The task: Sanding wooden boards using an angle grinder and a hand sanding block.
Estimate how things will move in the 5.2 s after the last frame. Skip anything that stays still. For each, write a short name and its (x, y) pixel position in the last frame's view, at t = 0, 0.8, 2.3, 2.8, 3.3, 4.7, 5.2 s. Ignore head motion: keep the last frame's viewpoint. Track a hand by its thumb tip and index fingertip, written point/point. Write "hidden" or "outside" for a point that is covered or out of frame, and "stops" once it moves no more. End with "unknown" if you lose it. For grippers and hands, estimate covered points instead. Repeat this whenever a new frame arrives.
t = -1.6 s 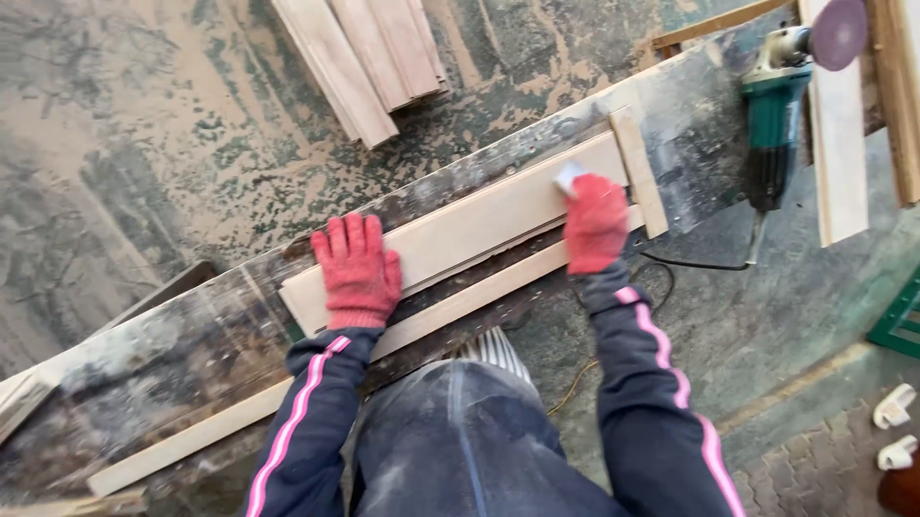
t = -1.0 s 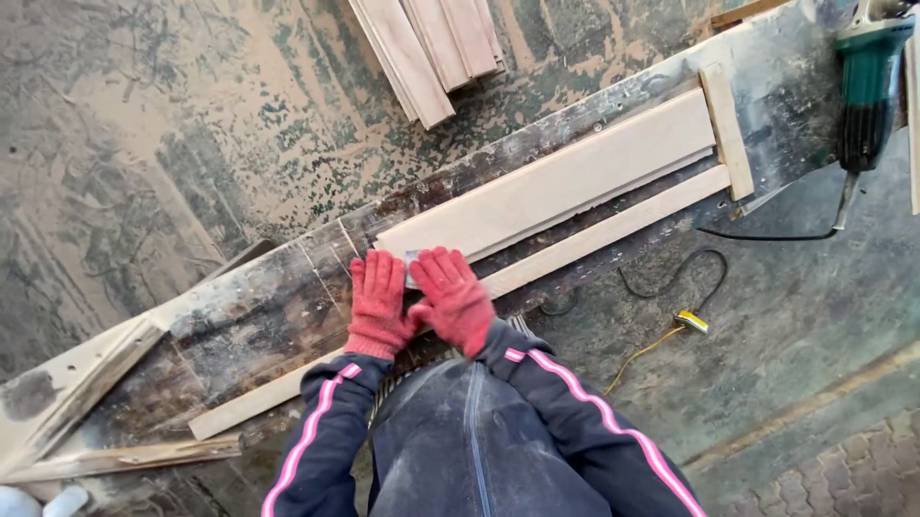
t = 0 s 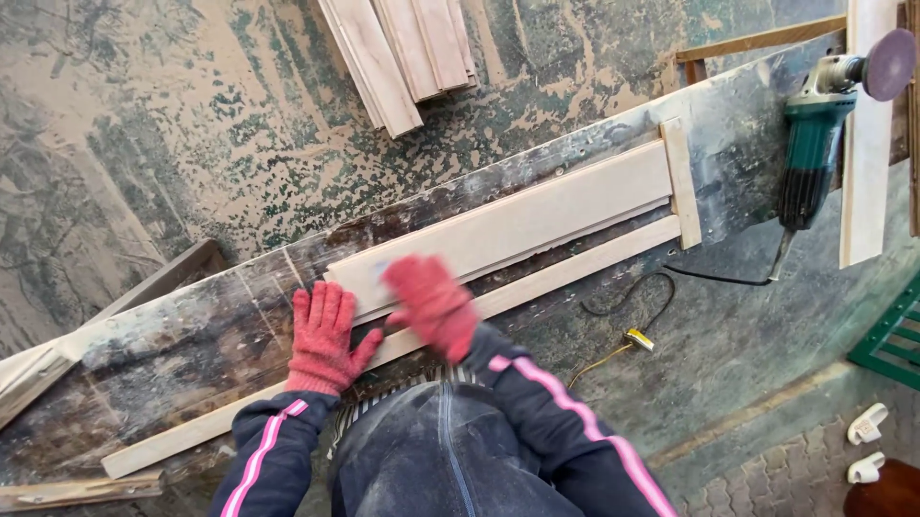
light wooden board: (503, 227) (495, 219) (489, 248) (481, 258) (491, 248) (476, 292) (476, 299)
small white sandpaper piece: (390, 273) (650, 127) (463, 254) (463, 240) (572, 213) (469, 313) (464, 330)
left hand: (385, 332)/(351, 292) (384, 325)/(354, 287) (374, 332)/(346, 301) (363, 335)/(346, 312) (347, 296)/(312, 289) (243, 301)/(285, 243) (246, 306)/(282, 247)
right hand: (404, 305)/(401, 260) (592, 167)/(634, 134) (464, 304)/(457, 261) (452, 293)/(449, 249) (557, 241)/(571, 207) (452, 355)/(462, 299) (435, 382)/(437, 336)

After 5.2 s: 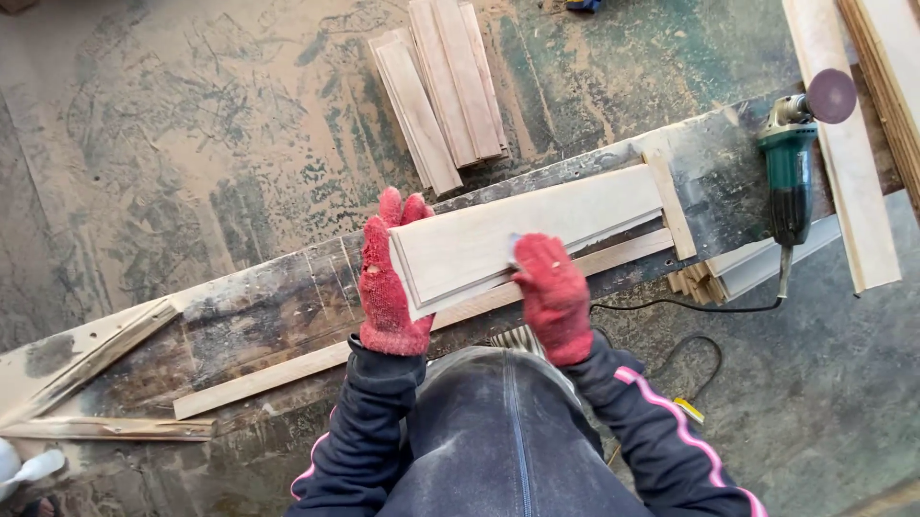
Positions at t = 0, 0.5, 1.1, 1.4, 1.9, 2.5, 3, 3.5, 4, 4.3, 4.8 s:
small white sandpaper piece: (519, 247) (506, 233) (490, 217) (392, 261) (443, 216) (472, 211) (502, 208) (482, 274) (564, 235) (442, 308) (455, 236)
left hand: (371, 228)/(394, 198) (372, 231)/(398, 199) (369, 246)/(399, 208) (371, 247)/(406, 206) (357, 255)/(403, 209) (344, 251)/(389, 205) (357, 255)/(400, 209) (349, 257)/(394, 213) (342, 260)/(384, 222) (346, 256)/(392, 217) (347, 268)/(391, 226)
right hand: (498, 290)/(499, 254) (486, 296)/(468, 271) (488, 254)/(480, 224) (409, 293)/(397, 250) (440, 265)/(430, 224) (480, 240)/(474, 211) (506, 240)/(497, 227) (471, 318)/(466, 276) (549, 265)/(546, 237) (452, 334)/(440, 292) (464, 296)/(451, 246)

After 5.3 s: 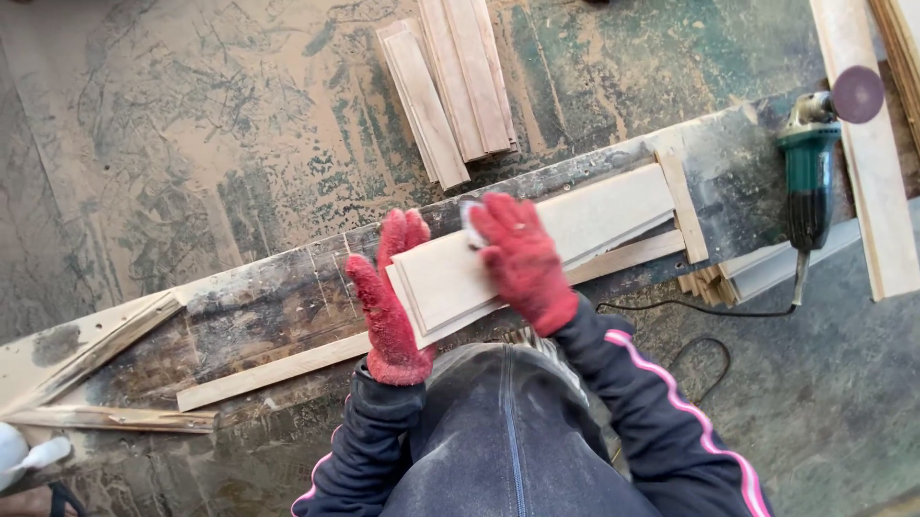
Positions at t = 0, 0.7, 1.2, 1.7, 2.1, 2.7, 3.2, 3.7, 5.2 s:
light wooden board: (535, 246) (538, 244) (542, 234) (547, 231) (542, 236) (539, 229) (531, 232) (522, 246) (517, 250)
left hand: (344, 269)/(391, 219) (363, 252)/(397, 214) (368, 253)/(398, 219) (374, 253)/(393, 222) (397, 243)/(390, 214) (417, 247)/(394, 207) (413, 256)/(392, 215) (410, 267)/(390, 230) (364, 267)/(375, 239)
right hand: (467, 276)/(455, 217) (515, 279)/(520, 226) (530, 268)/(523, 218) (507, 296)/(493, 229) (519, 277)/(525, 216) (596, 236)/(606, 204) (620, 211)/(626, 188) (610, 195)/(615, 171) (554, 263)/(559, 224)

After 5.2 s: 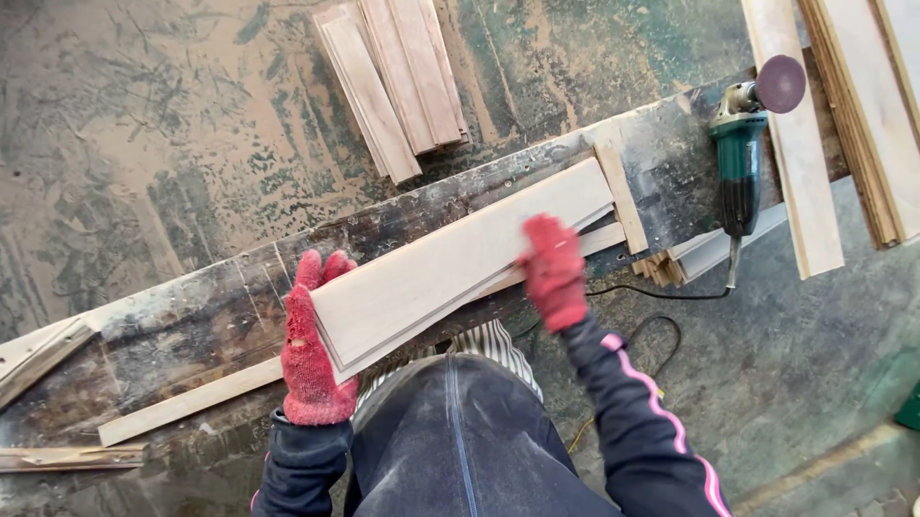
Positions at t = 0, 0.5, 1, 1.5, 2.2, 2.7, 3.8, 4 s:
light wooden board: (463, 261) (462, 260) (442, 262) (444, 264) (423, 287) stops
small white sandpaper piece: hidden (548, 219) hidden hidden (562, 179) (526, 195) (561, 207) (540, 223)
left hand: (297, 293)/(312, 258) (293, 288)/(311, 251) (337, 310)/(325, 271) (334, 316)/(322, 283) (308, 349)/(303, 316) stops
right hand: (508, 267)/(511, 227) (536, 245)/(534, 217) (567, 201)/(580, 179) (557, 192)/(577, 179) (539, 196)/(566, 171) (508, 211)/(535, 177) (541, 222)/(562, 197) (522, 230)/(557, 205)

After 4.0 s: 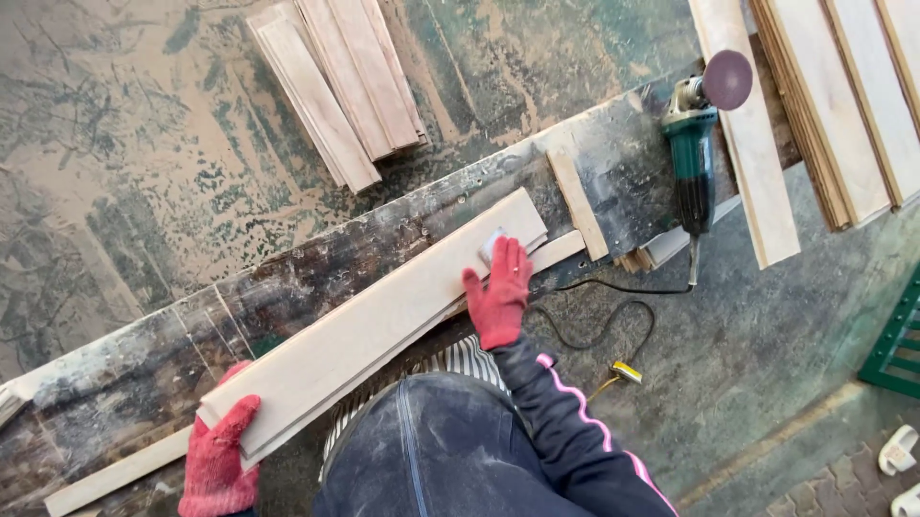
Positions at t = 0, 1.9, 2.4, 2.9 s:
light wooden board: (377, 322) (347, 315) (378, 322) (416, 331)
small white sandpaper piece: (494, 247) hidden (504, 183) hidden
left hand: (254, 402)/(244, 363) (209, 382)/(202, 345) unknown
right hand: (476, 257)/(510, 227) (482, 231)/(487, 200) (508, 202)/(507, 181) (412, 420)/(419, 355)

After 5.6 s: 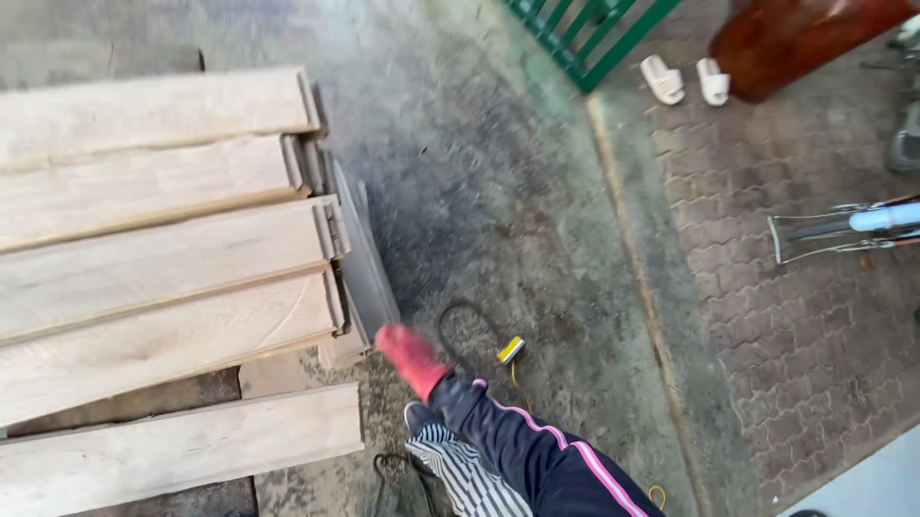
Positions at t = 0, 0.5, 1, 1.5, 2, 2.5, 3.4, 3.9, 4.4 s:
light wooden board: (165, 457) (169, 408) (229, 470) outside outside outside outside outside outside
right hand: (381, 337)/(382, 348) (372, 425)/(360, 340) (356, 449)/(370, 421) outside outside outside outside outside/(155, 502) outside

